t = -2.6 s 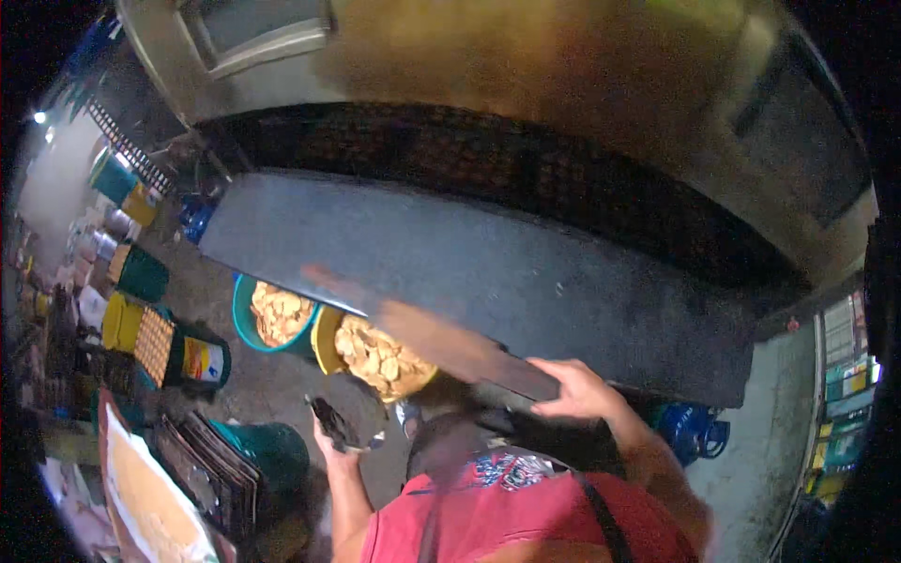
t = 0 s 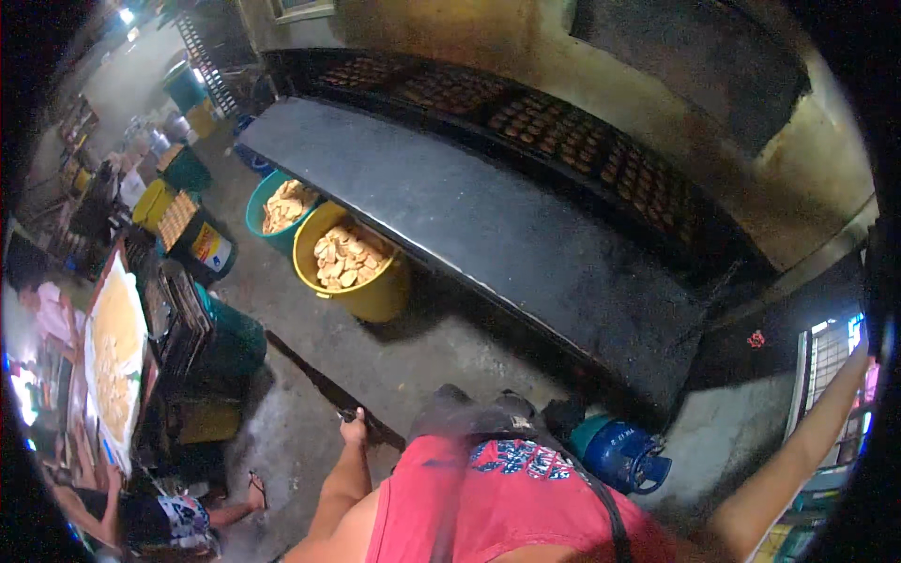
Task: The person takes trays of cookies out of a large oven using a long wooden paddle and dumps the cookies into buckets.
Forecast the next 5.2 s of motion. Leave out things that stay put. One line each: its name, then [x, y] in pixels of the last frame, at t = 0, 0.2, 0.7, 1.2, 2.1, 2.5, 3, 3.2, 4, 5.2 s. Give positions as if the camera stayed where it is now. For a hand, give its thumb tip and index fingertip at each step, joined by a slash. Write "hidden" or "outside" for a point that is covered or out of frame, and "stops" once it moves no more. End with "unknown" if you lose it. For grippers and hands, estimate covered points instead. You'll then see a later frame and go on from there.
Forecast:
long wooden paddle: [331, 391] [338, 397] [361, 469] [363, 464] [390, 326] [548, 234] [523, 191] [523, 160] [492, 206] [482, 317]
dark cloth pot holder: [349, 417] [364, 426] [384, 491] [393, 482] [389, 379] [331, 342] [290, 300] [299, 276] [330, 217] [340, 267]
metal tray of cookies: hidden hidden hidden hidden hidden [548, 118] [548, 118] [548, 118] [499, 124] [434, 219]
left hand: [363, 409]/[355, 412] [376, 416]/[371, 416] [398, 485]/[390, 486] [397, 475]/[397, 477] [377, 339]/[386, 349] [306, 310]/[329, 320] [249, 287]/[285, 280] [270, 255]/[300, 256] [331, 188]/[347, 205] [339, 255]/[351, 258]

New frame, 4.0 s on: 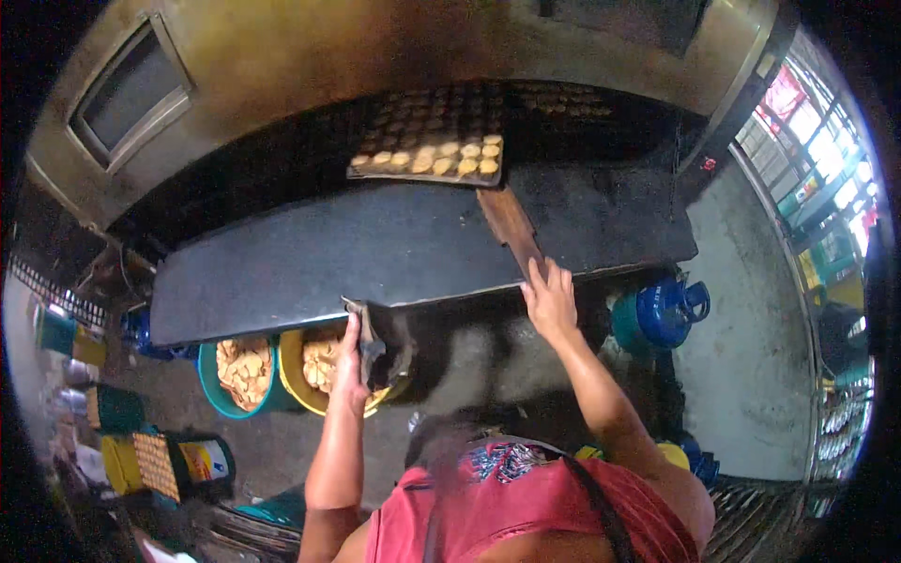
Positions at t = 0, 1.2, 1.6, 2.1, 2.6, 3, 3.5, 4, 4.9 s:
long wooden paddle: [504, 214] [555, 305] [514, 337] [370, 414] [256, 411] [275, 381] [400, 447] [765, 483] [844, 368]
dark cloth pot holder: [372, 342] [416, 376] [379, 439] [317, 504] [216, 486] [210, 458] [338, 454] [541, 490] [652, 462]
metal tray of cookies: [429, 137] [436, 265] [384, 303] [270, 418] [198, 442] [191, 418] [215, 438] stops
left hand: [353, 313]/[370, 316] [407, 366]/[416, 359] [360, 429]/[367, 413] [303, 506]/[301, 497] [213, 488]/[214, 489] [204, 460]/[206, 455] [345, 468]/[340, 459] [540, 492]/[533, 492] [654, 457]/[652, 459]
right hand: [525, 286]/[533, 260] [615, 361]/[613, 330] [596, 392]/[594, 358] [463, 440]/[446, 402] [320, 415]/[306, 386] [345, 434]/[339, 402] [499, 527]/[511, 501] [735, 519]/[748, 511] [851, 402]/[853, 388]

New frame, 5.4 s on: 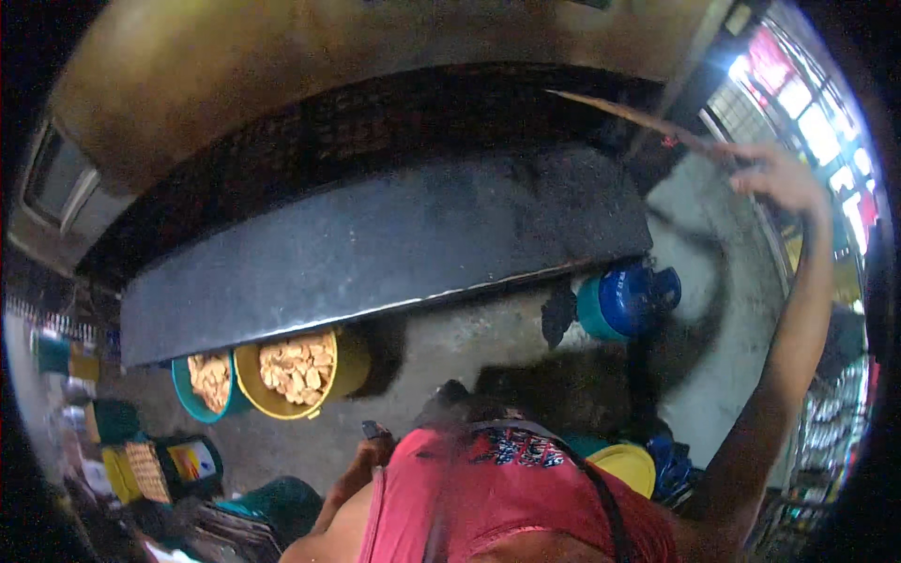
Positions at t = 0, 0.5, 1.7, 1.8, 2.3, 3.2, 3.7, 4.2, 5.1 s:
long wooden paddle: [650, 124] [539, 161] [537, 276] [535, 295] [358, 347] [314, 337] [284, 336] [153, 281] [199, 314]
dark cloth pot holder: [376, 434] [345, 413] [438, 292] [428, 323] [282, 390] [272, 386] [215, 419] [131, 378] [130, 248]
metal tray of cookies: hidden hidden [452, 187] [436, 210] [255, 295] [206, 314] [215, 339] [131, 313] [104, 249]
left hand: [377, 436]/[380, 438] [347, 406]/[346, 401] [427, 287]/[433, 278] [412, 321]/[417, 312] [276, 385]/[286, 377] [246, 377]/[259, 376] [197, 411]/[208, 402] [120, 375]/[124, 364] [120, 251]/[127, 248]
right hand: [733, 185]/[716, 139] [574, 236]/[584, 195] [554, 334]/[568, 299] [549, 346]/[563, 312] [391, 396]/[394, 356] [364, 393]/[359, 352] [343, 383]/[334, 340] [188, 299]/[183, 266] [240, 369]/[238, 324]

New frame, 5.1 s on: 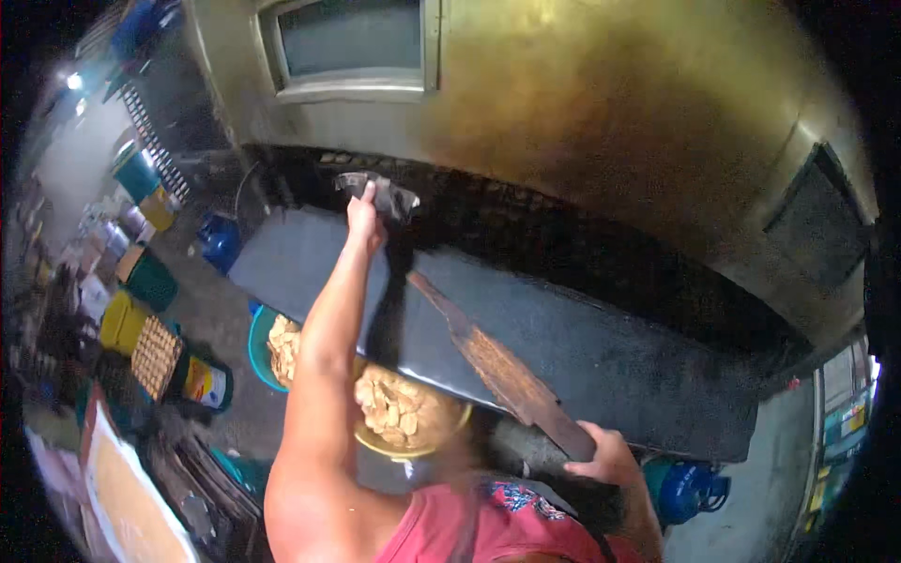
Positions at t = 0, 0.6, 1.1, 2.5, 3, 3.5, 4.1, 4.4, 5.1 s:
long wooden paddle: [504, 373] [489, 321] [387, 232] outside outside [453, 558] [423, 349] [362, 278] [353, 226]
dark cloth pot holder: [380, 196] [449, 522] outside outside outside [485, 561] [394, 455] [270, 471] [210, 400]
left hand: [364, 187]/[373, 191] [425, 519]/[435, 509] outside outside outside/[553, 562] [471, 557]/[476, 551] [385, 445]/[397, 440] [261, 458]/[272, 456] [203, 385]/[215, 385]
right hand: [567, 470]/[577, 423] [553, 376]/[540, 335] [420, 248]/[433, 249] [838, 291]/[843, 285] unknown

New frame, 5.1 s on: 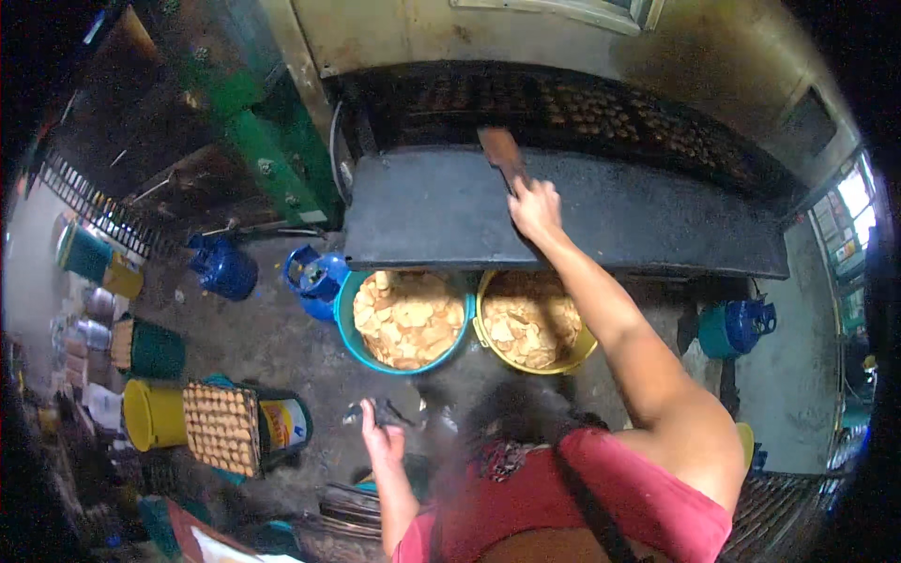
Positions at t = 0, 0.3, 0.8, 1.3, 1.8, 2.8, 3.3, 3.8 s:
long wooden paddle: [500, 148] [496, 143] [549, 213] [609, 306] [442, 310] [279, 289] hidden hidden
dark cloth pot holder: [380, 415] [367, 457] [484, 328] [537, 363] [390, 421] [269, 444] [183, 361] [162, 342]
metal tray of cookies: [476, 96] [476, 96] [511, 144] [510, 265] [317, 347] [206, 406] [149, 337] [139, 318]
left hand: [363, 402]/[375, 394] [335, 442]/[363, 410] [437, 314]/[464, 296] [533, 357]/[531, 348] [383, 419]/[380, 405] [264, 444]/[265, 438] [175, 361]/[178, 357] [163, 331]/[162, 333]
right hand: [513, 198]/[520, 183] [494, 174]/[503, 163] [568, 280]/[572, 255] [643, 352]/[641, 324] [516, 342]/[499, 310] [330, 267]/[321, 250] [321, 264]/[326, 253] [260, 267]/[266, 260]

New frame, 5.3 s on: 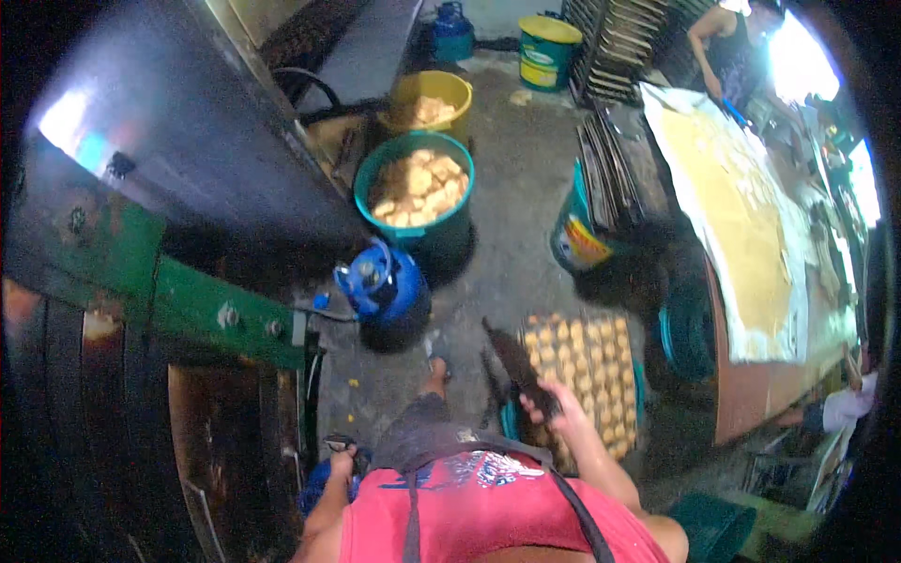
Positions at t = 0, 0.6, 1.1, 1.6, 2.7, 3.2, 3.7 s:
long wooden paddle: [517, 369] outside [679, 43] outside [510, 43] [601, 74] [538, 64]
dark cloth pot holder: [345, 449] [286, 536] [304, 352] outside [475, 46] [557, 68] [499, 55]
left hand: [357, 445]/[352, 440] [306, 562]/[308, 549] [328, 361]/[325, 352] outside [455, 43]/[441, 58] [578, 72]/[561, 81] [495, 55]/[493, 69]

